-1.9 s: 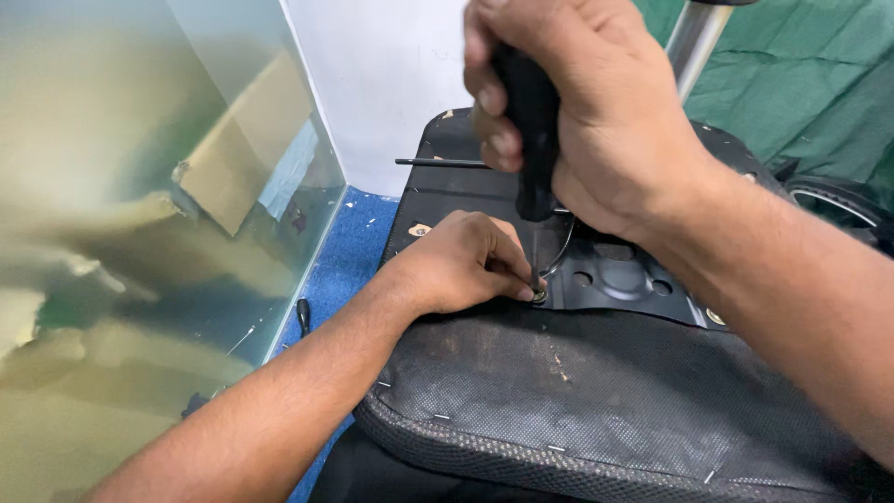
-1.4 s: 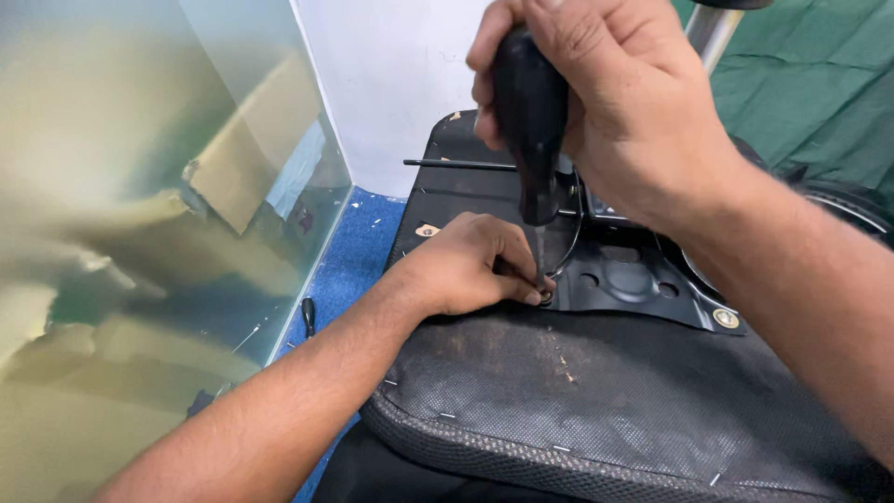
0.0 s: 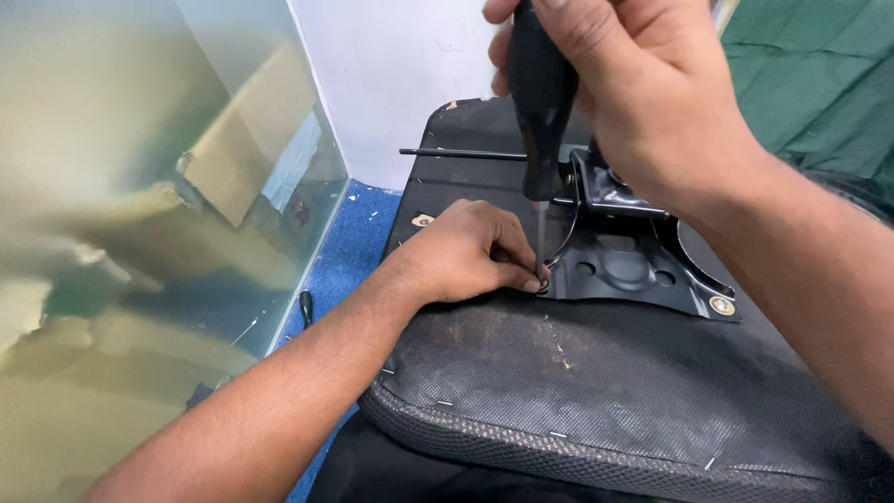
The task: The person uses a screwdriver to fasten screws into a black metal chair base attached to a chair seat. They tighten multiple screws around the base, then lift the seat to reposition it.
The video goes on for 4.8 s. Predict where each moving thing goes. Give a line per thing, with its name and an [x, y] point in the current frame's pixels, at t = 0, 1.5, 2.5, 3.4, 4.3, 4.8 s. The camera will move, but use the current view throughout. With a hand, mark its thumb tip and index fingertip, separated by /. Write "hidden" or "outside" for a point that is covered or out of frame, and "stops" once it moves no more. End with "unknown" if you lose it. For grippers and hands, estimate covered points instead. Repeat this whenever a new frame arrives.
large black-handled screwdriver: [543, 137] [534, 153] [548, 161] [556, 158] [583, 168] [572, 153]
right hand: [568, 17]/[524, 44] [529, 114]/[535, 55] [553, 119]/[502, 20] [541, 148]/[538, 18] [588, 133]/[546, 41] [560, 94]/[543, 8]

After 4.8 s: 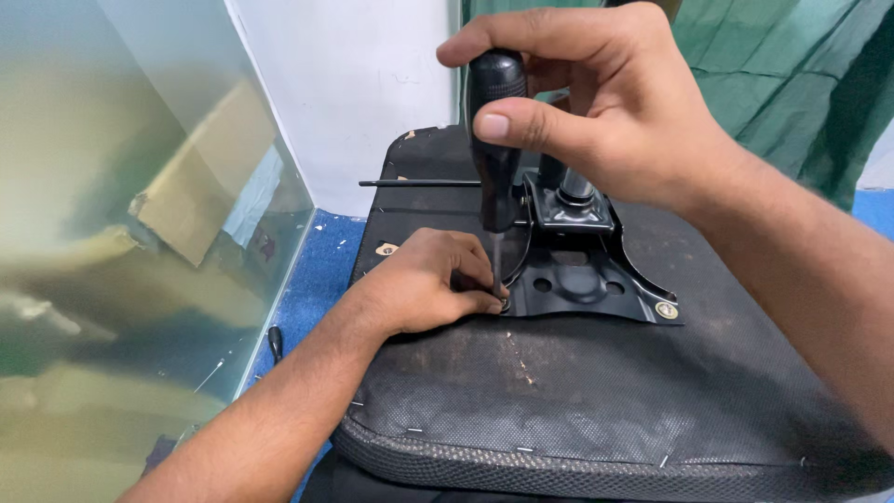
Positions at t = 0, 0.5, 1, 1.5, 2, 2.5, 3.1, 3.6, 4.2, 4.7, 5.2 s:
large black-handled screwdriver: [496, 179] [501, 177] [505, 181] [502, 185] [487, 179] [490, 178] [488, 174] [481, 171] [484, 167] [501, 147] [550, 133]
brass screw with washer: [501, 305] [502, 303] [503, 303] [503, 305] [502, 307] [503, 298] [507, 293] [509, 289] [509, 289] [506, 286] [496, 311]
right hand: [477, 128]/[456, 53] [482, 125]/[461, 68] [498, 129]/[480, 76] [493, 130]/[470, 64] [486, 99]/[446, 58] [476, 118]/[429, 68] [452, 127]/[430, 91] [450, 119]/[421, 99] [481, 124]/[429, 101] [521, 79]/[468, 50] [580, 49]/[547, 16]

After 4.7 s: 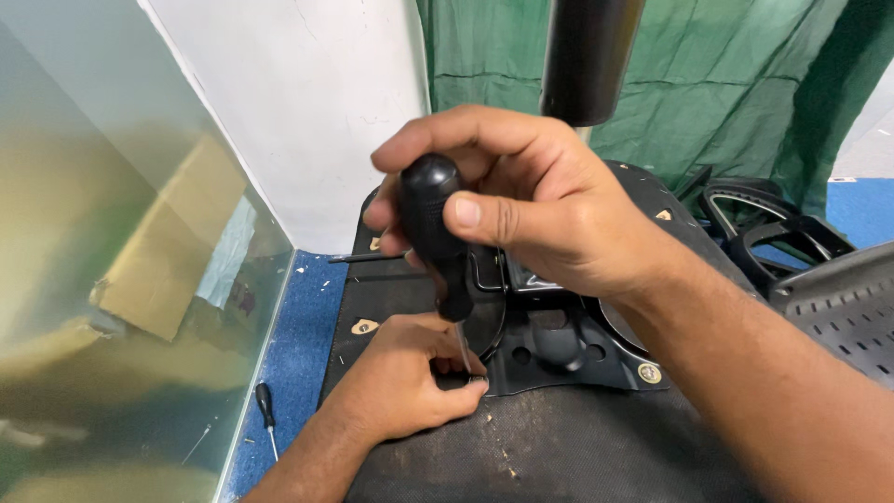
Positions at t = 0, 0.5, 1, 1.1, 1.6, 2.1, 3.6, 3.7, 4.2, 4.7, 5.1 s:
large black-handled screwdriver: [448, 272] [502, 238] [507, 256] [506, 257] [515, 252] [510, 255] [522, 246] stops
left hand: [478, 389]/[473, 372] [479, 392]/[484, 369] [483, 380]/[457, 374] [480, 396]/[480, 366] [489, 375]/[460, 376] [481, 386]/[484, 370] [481, 390]/[482, 372] [487, 385]/[470, 371] [481, 397]/[491, 372] [490, 387]/[466, 381] [483, 389]/[470, 374]
right hand: [459, 209]/[403, 165] [522, 156]/[485, 116] [521, 195]/[486, 141] [517, 197]/[482, 145] [528, 182]/[498, 129] [520, 199]/[490, 139] [533, 181]/[515, 121] [535, 183]/[516, 122] [521, 194]/[500, 132] [529, 192]/[512, 126] [533, 189]/[519, 122]

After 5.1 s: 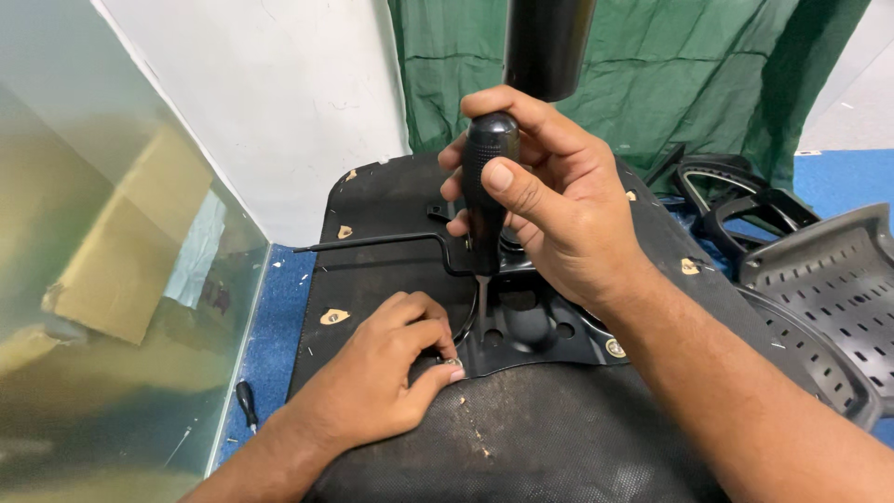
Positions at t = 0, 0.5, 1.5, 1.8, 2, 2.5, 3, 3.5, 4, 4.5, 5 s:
large black-handled screwdriver: [485, 235] [505, 232] [684, 200] [678, 203] [679, 207] [686, 213] [675, 217] [685, 222] stops
left hand: [457, 375]/[444, 361] [447, 378]/[444, 367] [465, 362]/[434, 366] [511, 362]/[495, 342] [614, 350]/[601, 310] [620, 350]/[627, 323] [630, 354]/[618, 334] [627, 349]/[610, 343] stops
right hand: [490, 171]/[475, 102] [521, 164]/[503, 99] [793, 95]/[762, 73] [780, 89]/[746, 71] [767, 97]/[731, 80] [779, 93]/[733, 77] [749, 109]/[702, 85] [764, 96]/[726, 85] [761, 93]/[724, 82] [766, 94]/[717, 101] [763, 99]/[716, 103]

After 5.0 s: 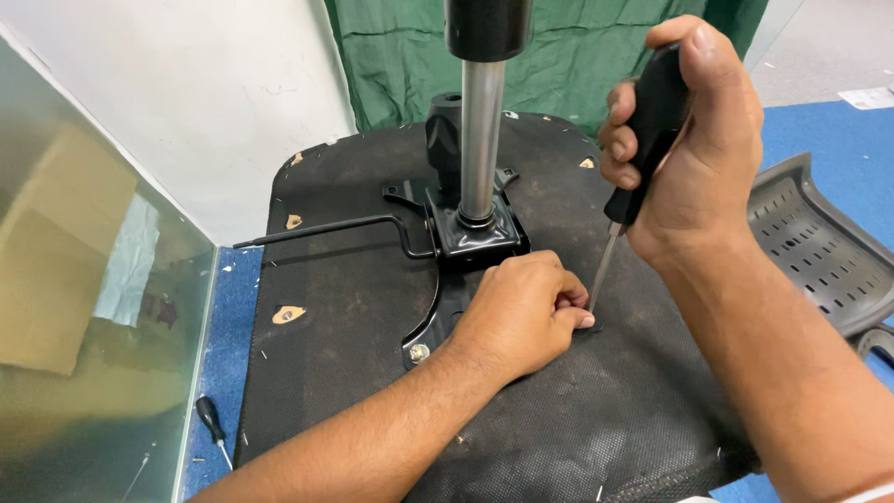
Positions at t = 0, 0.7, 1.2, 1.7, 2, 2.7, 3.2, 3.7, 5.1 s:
large black-handled screwdriver: [631, 183] [620, 191] [625, 197] [674, 205] [668, 192] [662, 190] [644, 187] [637, 190] [658, 189]
right hand: [702, 48]/[657, 56] [690, 40]/[635, 69] [701, 42]/[640, 104] [802, 49]/[740, 134] [793, 59]/[713, 119] [779, 49]/[703, 116] [736, 63]/[684, 121] [731, 58]/[673, 109] [779, 62]/[714, 81]

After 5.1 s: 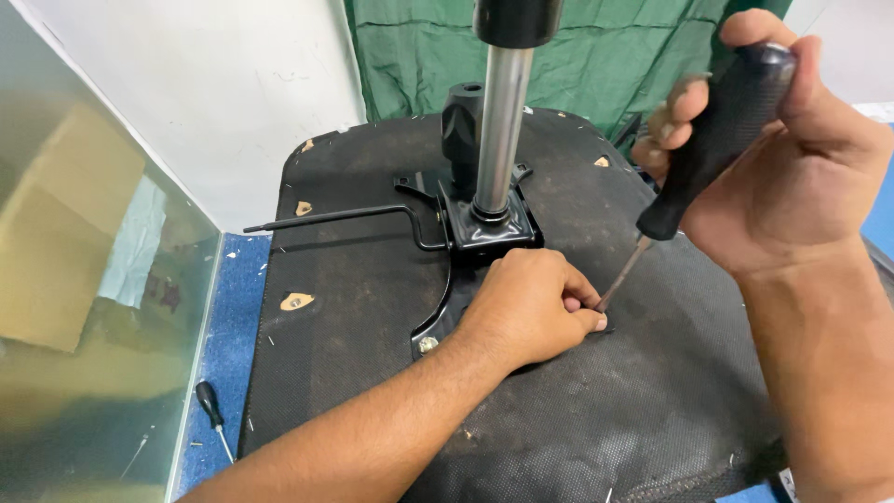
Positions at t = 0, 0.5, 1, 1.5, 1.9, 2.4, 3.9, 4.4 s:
large black-handled screwdriver: [680, 187] [678, 186] [677, 188] [681, 187] [675, 182] [683, 185] [662, 204] [667, 205]
right hand: [815, 60]/[745, 78] [811, 52]/[754, 74] [808, 72]/[763, 70] [813, 88]/[764, 77] [793, 81]/[745, 83] [815, 93]/[755, 93] [722, 107]/[709, 57] [729, 112]/[708, 56]

